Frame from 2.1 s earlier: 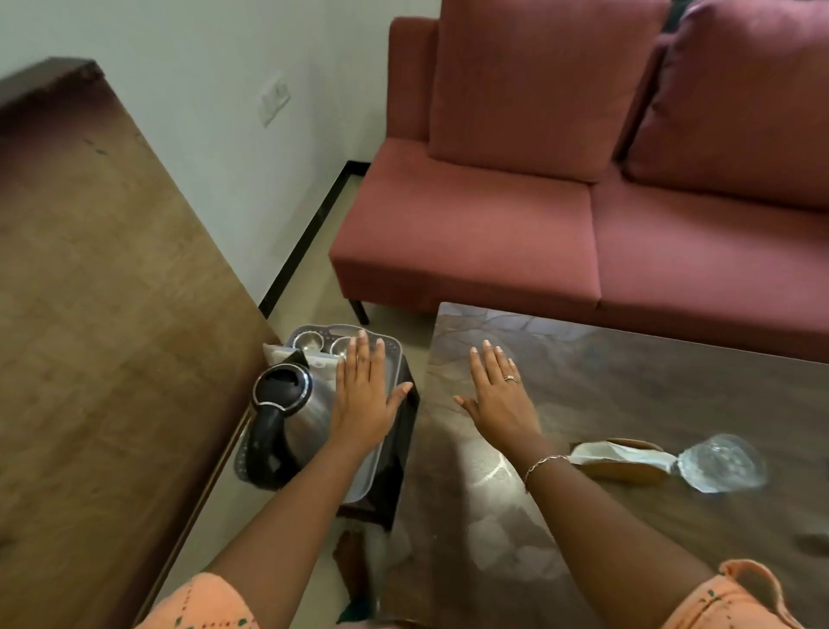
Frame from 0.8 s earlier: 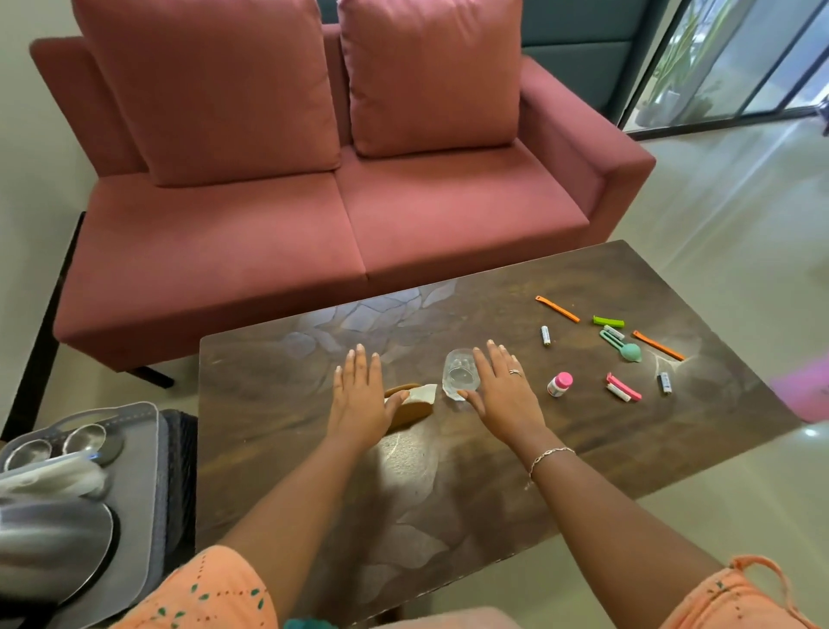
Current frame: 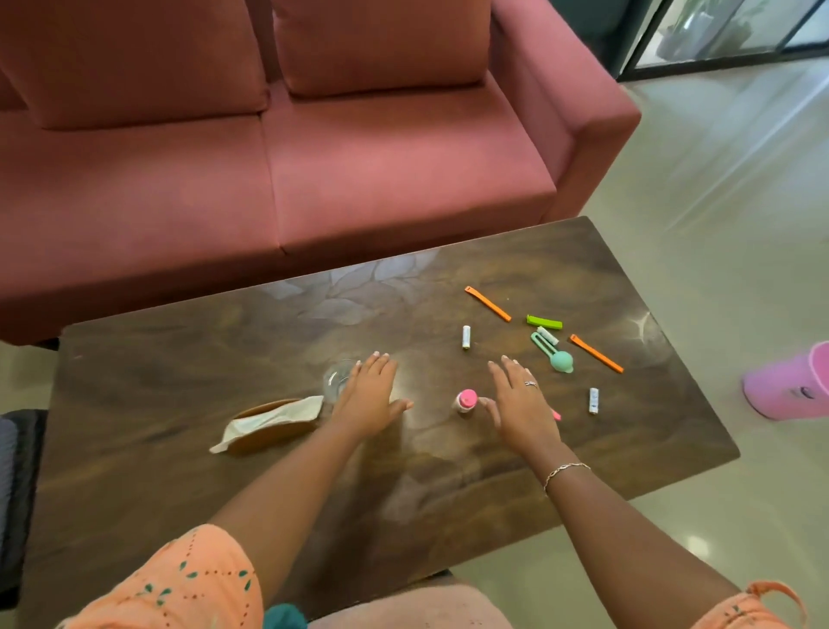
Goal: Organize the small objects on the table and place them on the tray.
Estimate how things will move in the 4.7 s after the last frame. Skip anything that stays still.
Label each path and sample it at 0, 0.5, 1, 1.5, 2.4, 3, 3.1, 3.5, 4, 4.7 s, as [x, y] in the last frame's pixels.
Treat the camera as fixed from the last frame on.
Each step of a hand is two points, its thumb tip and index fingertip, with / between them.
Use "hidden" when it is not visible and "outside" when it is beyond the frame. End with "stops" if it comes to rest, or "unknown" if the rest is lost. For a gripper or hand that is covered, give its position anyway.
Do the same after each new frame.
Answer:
small white bottle with pink cap: [465, 401] [465, 401] [473, 404] [466, 404] [286, 472] outside outside outside outside outside
mint green plastic scoop: [553, 354] [553, 354] [552, 351] [545, 353] [338, 366] outside outside outside outside outside
left hand: [414, 395]/[399, 356] [466, 409]/[465, 377] [466, 402]/[475, 394] [461, 402]/[469, 392] [266, 478]/[271, 454] outside outside outside outside outside
right hand: [490, 393]/[499, 357] [568, 403]/[566, 394] [554, 365]/[563, 349] [553, 364]/[556, 353] [351, 380]/[338, 359] [0, 515]/outside outside outside outside outside

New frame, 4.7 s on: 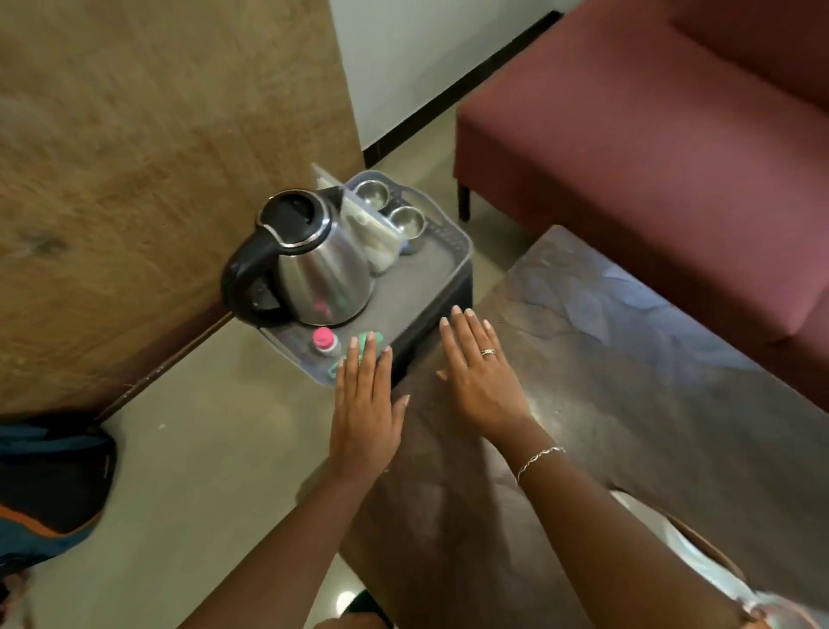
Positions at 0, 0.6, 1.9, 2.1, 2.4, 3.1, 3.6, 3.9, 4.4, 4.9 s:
lime green bag clip: outside outside outside outside outside outside outside [647, 427] [390, 290] hidden
pink bag clip: outside outside outside outside outside outside outside outside [491, 346] [452, 339]
left hand: [403, 396]/[383, 351] outside outside outside outside outside outside [649, 413]/[675, 382] [391, 294]/[394, 278] [395, 311]/[403, 304]
right hand: [444, 369]/[449, 323] outside outside outside outside outside outside [801, 556]/[796, 526] [482, 359]/[491, 310] [456, 336]/[462, 310]

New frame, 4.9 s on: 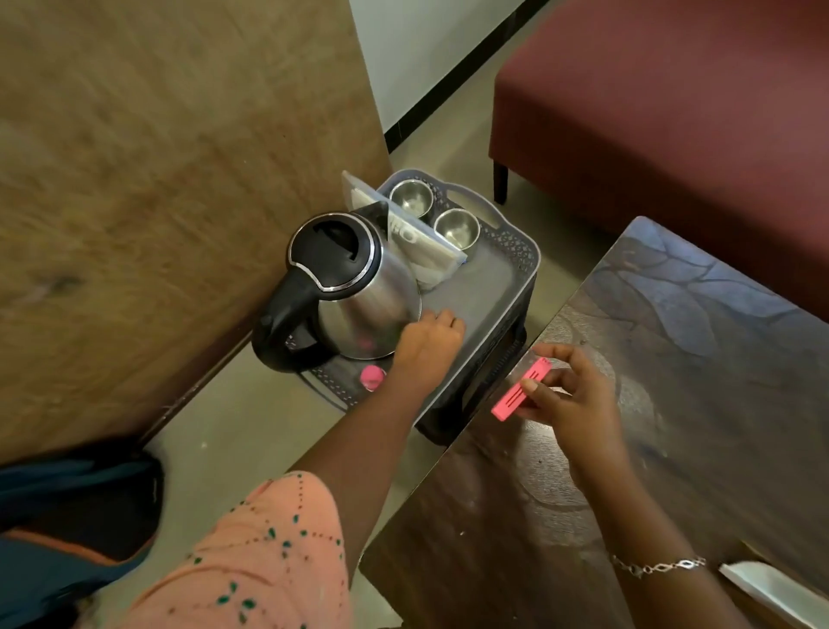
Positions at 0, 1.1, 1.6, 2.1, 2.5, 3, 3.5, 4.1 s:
pink bag clip: [521, 389] [428, 334] [419, 353] stops
left hand: [436, 341]/[443, 330] [424, 382]/[417, 363] [420, 390]/[416, 367] [418, 388]/[412, 369] [437, 401]/[431, 374] [689, 490]/[662, 408] outside outside
right hand: [522, 380]/[529, 352] [453, 318]/[448, 317] [447, 328]/[447, 328] [438, 332]/[423, 328] [477, 333]/[464, 295] [704, 452]/[747, 385] outside outside

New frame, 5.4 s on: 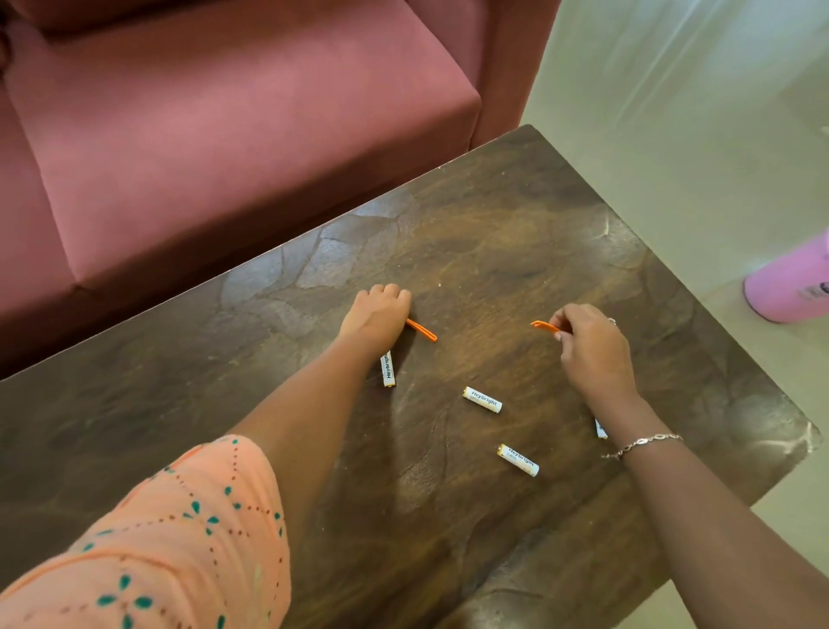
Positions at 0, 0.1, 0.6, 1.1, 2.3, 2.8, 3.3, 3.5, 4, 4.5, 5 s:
long orange bag clip: [414, 326] [417, 319] [279, 359] outside outside outside outside stops
long orange bag clip: [549, 327] [534, 326] [408, 374] outside outside outside outside outside outside outside outside
left hand: [392, 306]/[399, 298] [392, 304]/[396, 297] [278, 359]/[270, 360] outside outside outside outside outside outside outside outside
right hand: [561, 332]/[553, 329] [548, 332]/[539, 326] [399, 350]/[392, 336] outside outside outside outside outside outside outside outside

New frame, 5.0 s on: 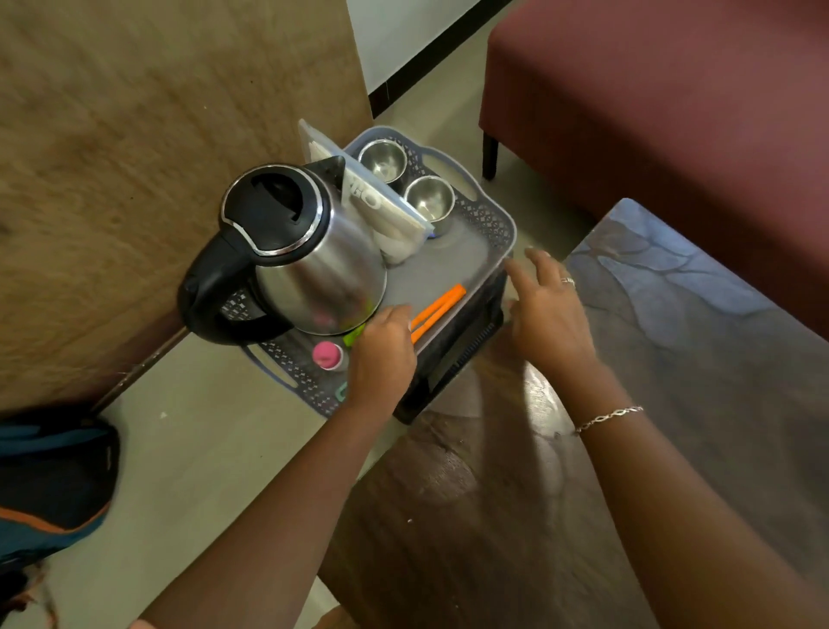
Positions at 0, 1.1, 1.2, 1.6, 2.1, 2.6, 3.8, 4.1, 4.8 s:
white battery: outside outside outside outside outside outside hidden hidden [395, 300]
white battery: outside outside outside outside outside outside [516, 276] [471, 264] [410, 287]
left hand: [409, 326]/[414, 311] outside outside outside outside outside [419, 280]/[426, 273] [417, 290]/[420, 287] [403, 344]/[409, 340]
right hand: [511, 306]/[517, 259] outside outside outside outside outside [512, 281]/[508, 260] [466, 273]/[467, 254] [418, 286]/[417, 283]

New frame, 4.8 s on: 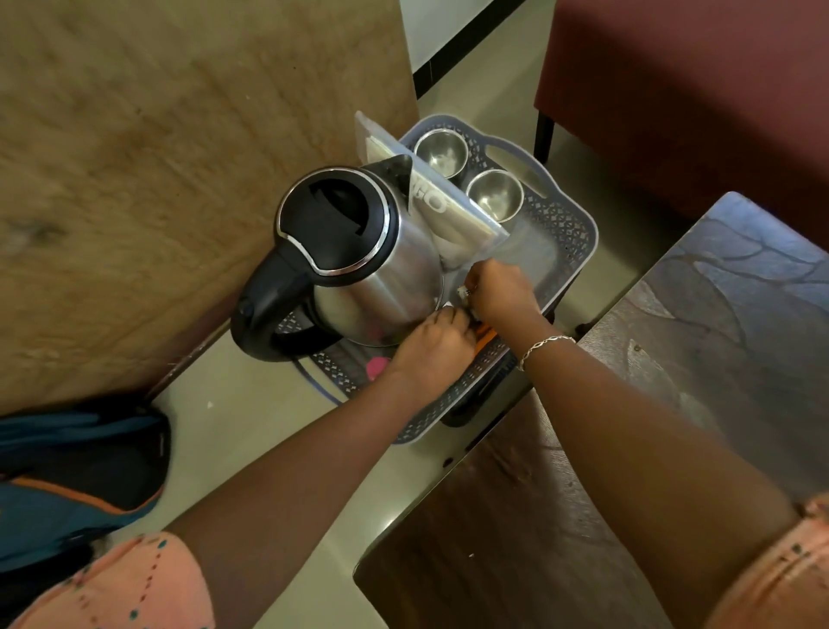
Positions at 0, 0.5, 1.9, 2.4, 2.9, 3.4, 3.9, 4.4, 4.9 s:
white battery: outside outside outside outside outside outside outside [791, 516] hidden
white battery: outside outside outside outside outside outside outside outside [725, 407]
left hand: [459, 359]/[465, 353] [455, 347]/[456, 339] outside outside outside outside outside [737, 509]/[717, 484] [492, 286]/[505, 282]
right hand: [475, 294]/[473, 289] [512, 296]/[497, 284] outside outside outside outside outside outside [716, 419]/[709, 378]

